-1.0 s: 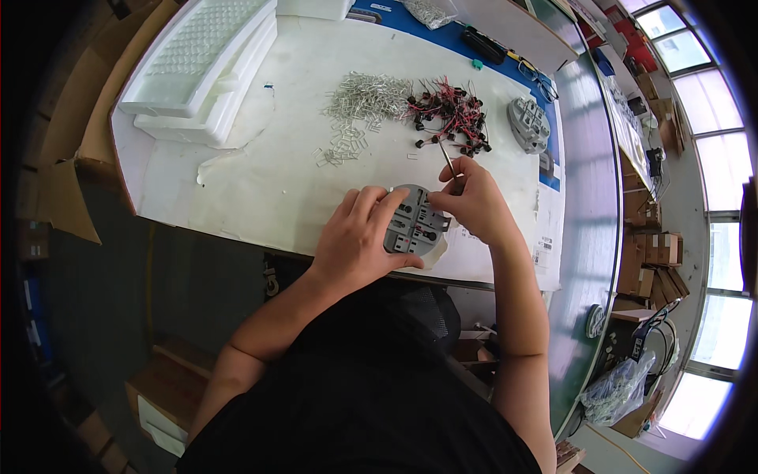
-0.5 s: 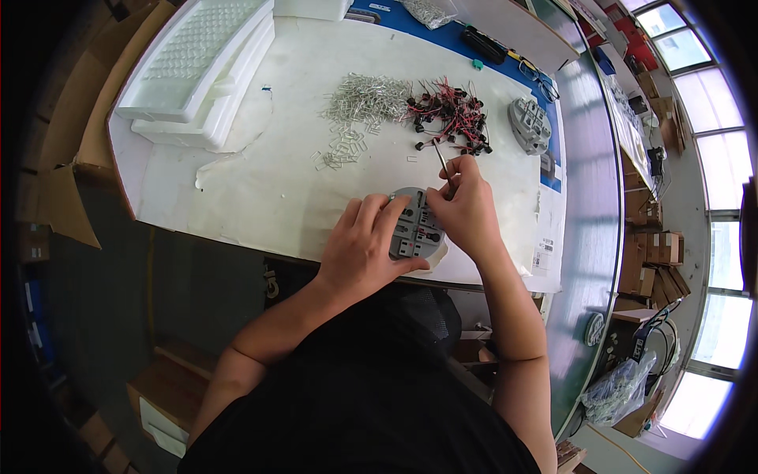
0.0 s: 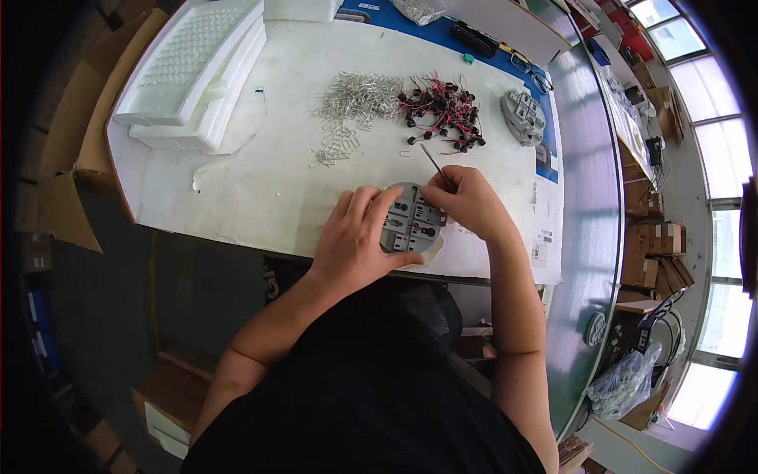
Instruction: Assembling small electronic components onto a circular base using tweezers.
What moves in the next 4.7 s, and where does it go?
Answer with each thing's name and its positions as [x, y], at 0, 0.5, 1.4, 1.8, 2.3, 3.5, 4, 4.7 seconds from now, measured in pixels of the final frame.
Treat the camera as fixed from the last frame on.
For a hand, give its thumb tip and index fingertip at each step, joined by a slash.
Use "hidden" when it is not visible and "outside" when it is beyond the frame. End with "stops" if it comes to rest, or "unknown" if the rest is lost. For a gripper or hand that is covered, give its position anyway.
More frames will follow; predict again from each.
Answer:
round gray plastic base: [409, 219] [429, 223] [447, 228] [410, 213] stops
metal tweezers: [442, 173] [467, 195] [497, 205] [458, 210] [406, 216] stops
small green cap: hidden [398, 190] [422, 195] [424, 228] hidden hidden hidden hidden
left hand: [413, 258]/[398, 189] [400, 202]/[403, 179] [428, 258]/[447, 194] [401, 257]/[387, 176] stops
right hand: [424, 188]/[432, 196] [450, 188]/[442, 198] [512, 183]/[478, 200] [430, 211]/[446, 224] [417, 217]/[437, 231] [411, 215]/[431, 233] stops

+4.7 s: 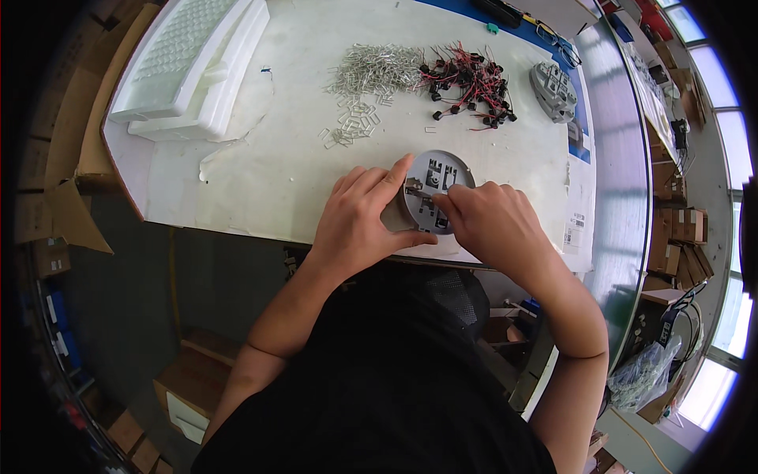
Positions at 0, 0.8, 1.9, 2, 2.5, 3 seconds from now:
round gray plastic base: [437, 192] [437, 187] [636, 252] [642, 255] stops
metal tweezers: [430, 197] hidden hidden hidden hidden [542, 186]
stack of round gray bases: [553, 91] [553, 91] [553, 91] [553, 91] [550, 115] [539, 170]
left hand: [429, 239]/[408, 155] [419, 229]/[407, 151] [366, 191]/[378, 179] [368, 191]/[378, 180] [385, 200]/[395, 190] [389, 207]/[400, 196]
right hand: [439, 201]/[463, 217] [442, 199]/[464, 209] [637, 212]/[640, 215] [614, 169]/[625, 161] [544, 141]/[562, 98] [531, 200]/[557, 148]

